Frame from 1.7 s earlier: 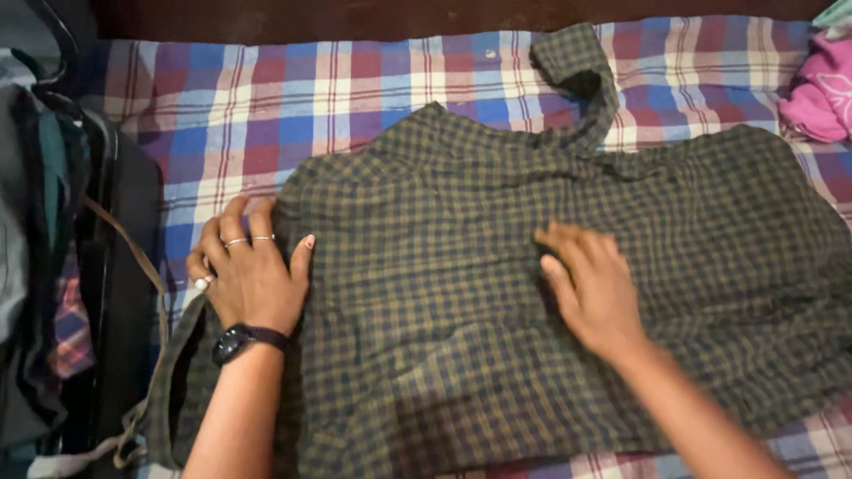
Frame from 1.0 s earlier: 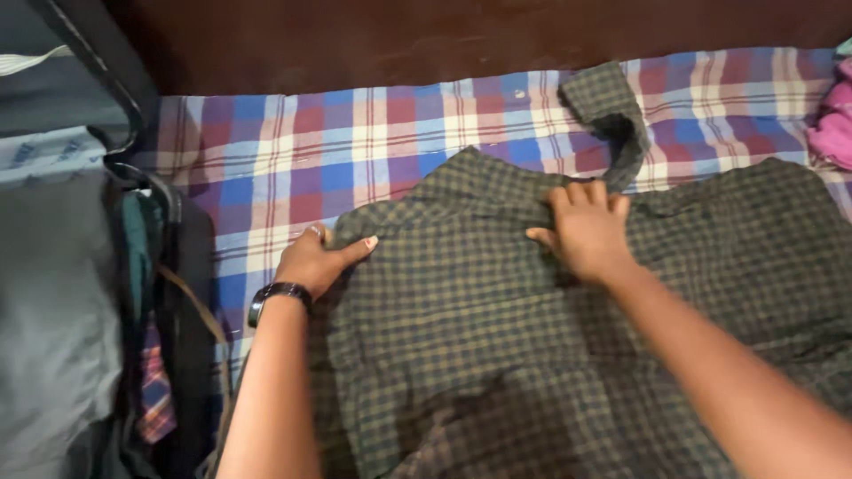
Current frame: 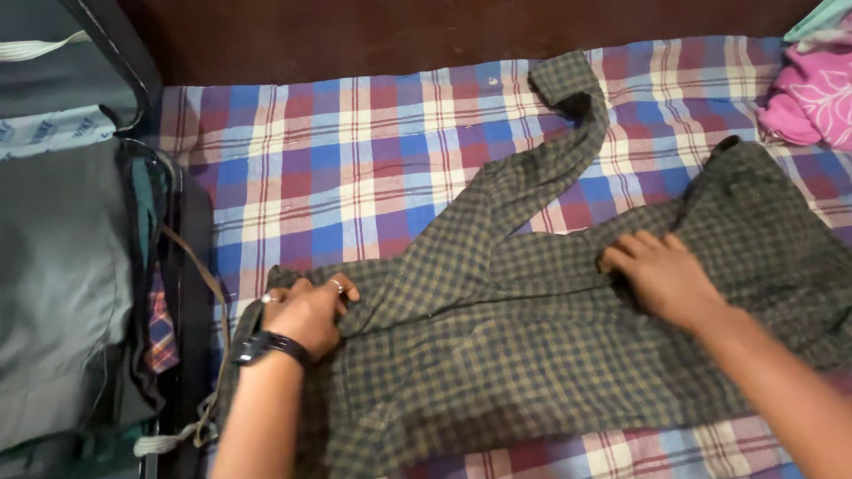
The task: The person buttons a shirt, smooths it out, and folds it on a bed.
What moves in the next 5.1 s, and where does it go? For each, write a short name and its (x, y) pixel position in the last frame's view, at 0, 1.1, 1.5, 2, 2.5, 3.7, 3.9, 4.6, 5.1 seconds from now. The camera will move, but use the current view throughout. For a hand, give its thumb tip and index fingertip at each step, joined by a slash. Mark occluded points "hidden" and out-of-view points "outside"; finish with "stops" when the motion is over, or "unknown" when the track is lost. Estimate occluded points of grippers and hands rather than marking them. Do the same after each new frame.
dark green checked shirt: (532, 333) (550, 325) (523, 319) (528, 319) (517, 315) (538, 316) (534, 318) (519, 315) (522, 317)
left hand: (324, 333)/(352, 301) (592, 287)/(609, 249) (592, 293)/(600, 270) (602, 302)/(602, 273) (682, 237)/(657, 228) (701, 273)/(707, 232) (679, 290)/(683, 248) (658, 283)/(672, 253) (662, 286)/(677, 255)
right hand: (628, 274)/(610, 268) (674, 194)/(713, 200) (804, 223)/(788, 210) (784, 255)/(815, 220) (810, 202)/(793, 214) (741, 253)/(768, 217) (736, 275)/(754, 231) (808, 248)/outside (817, 260)/outside

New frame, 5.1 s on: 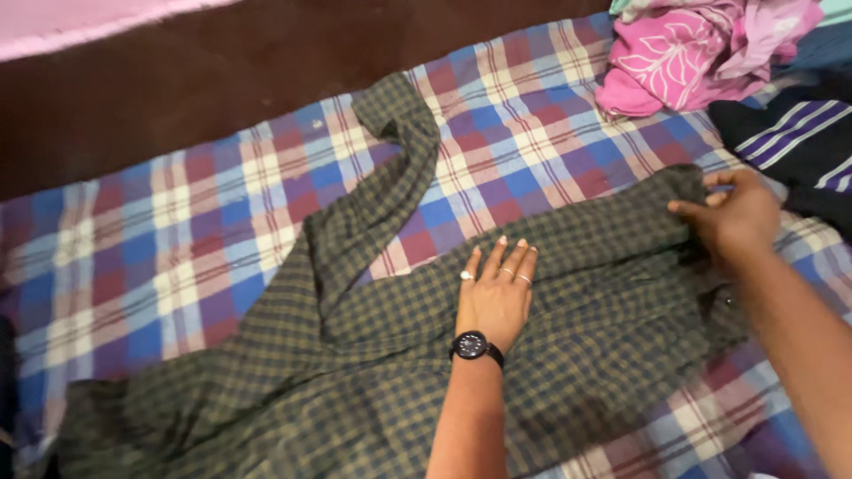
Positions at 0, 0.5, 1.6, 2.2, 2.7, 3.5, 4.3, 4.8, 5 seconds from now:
dark green checked shirt: (406, 359) (378, 363) (387, 373) (409, 365) (416, 365) (421, 350) (421, 351) (407, 367) (383, 377)
left hand: (527, 285)/(532, 248) (507, 331)/(492, 278) (345, 336)/(355, 309) (360, 343)/(351, 312) (354, 337)/(345, 308) (354, 339)/(348, 308) (343, 335)/(344, 310) (265, 387)/(255, 352) (263, 404)/(261, 379)
right hand: (674, 208)/(711, 190) (554, 257)/(566, 222) (428, 204)/(389, 186) (572, 297)/(559, 271) (616, 227)/(611, 222) (677, 233)/(673, 231) (679, 236)/(691, 231) (514, 307)/(508, 296) (326, 396)/(332, 372)

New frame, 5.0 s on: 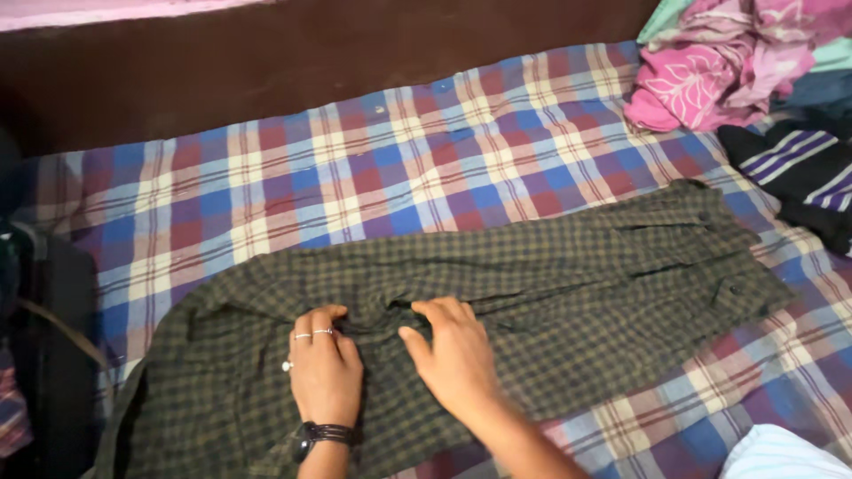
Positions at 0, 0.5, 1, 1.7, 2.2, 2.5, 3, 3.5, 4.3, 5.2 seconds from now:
dark green checked shirt: (446, 326) (445, 331) (436, 336) (432, 341) (444, 332) (461, 331) (443, 338) (439, 338) (458, 332) (460, 310)
left hand: (340, 337)/(342, 315) (310, 286)/(279, 319) (249, 344)/(198, 341) (388, 315)/(374, 278) (446, 311)/(411, 268) (465, 347)/(453, 297) (214, 313)/(212, 355) (163, 340)/(179, 353) (352, 328)/(311, 292) (500, 302)/(490, 264)
right hand: (402, 333)/(406, 315) (400, 352)/(424, 348) (401, 379)/(413, 327) (443, 328)/(437, 286) (506, 333)/(508, 305) (549, 296)/(539, 294) (294, 377)/(283, 325) (308, 381)/(276, 351) (571, 264)/(571, 223) (609, 260)/(613, 222)

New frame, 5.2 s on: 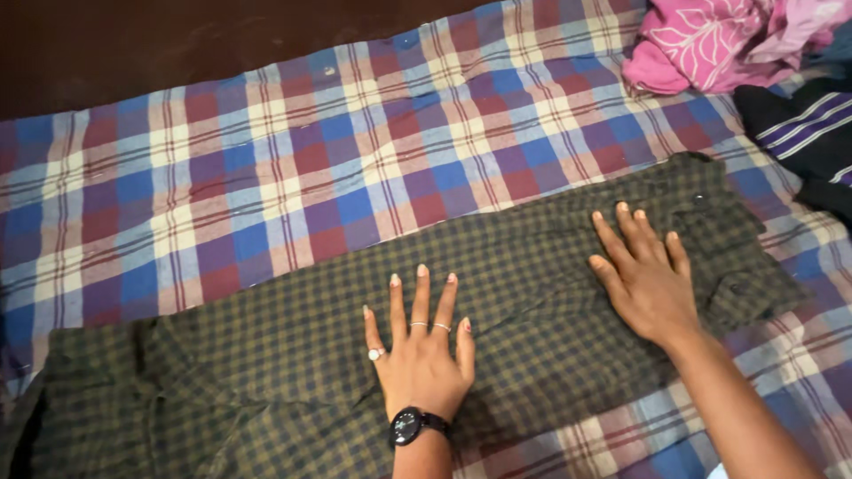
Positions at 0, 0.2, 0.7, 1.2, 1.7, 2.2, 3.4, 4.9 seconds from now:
dark green checked shirt: (419, 333) (420, 332) (418, 347) (318, 394) (328, 381) (348, 383) (350, 390) (181, 473)
left hand: (464, 325)/(451, 279) (462, 324)/(451, 278) (461, 327)/(447, 280) (333, 336)/(353, 296) (400, 361)/(345, 336) (399, 316)/(381, 323) (485, 325)/(459, 280) outside/(92, 432)
right hand: (598, 263)/(603, 216) (674, 228)/(688, 208) (686, 224)/(704, 217) (410, 389)/(427, 321) (538, 308)/(571, 252) (444, 387)/(434, 344) (507, 300)/(514, 247) outside/(83, 467)

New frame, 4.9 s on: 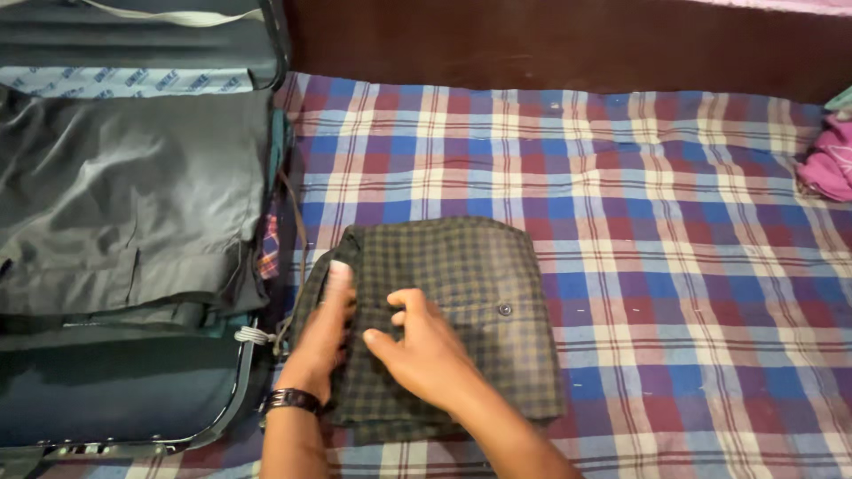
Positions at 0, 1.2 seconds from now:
dark green checked shirt: (433, 326) (640, 324)
left hand: (324, 271)/(358, 288) (556, 278)/(535, 277)
right hand: (365, 332)/(395, 294) (698, 320)/(721, 311)

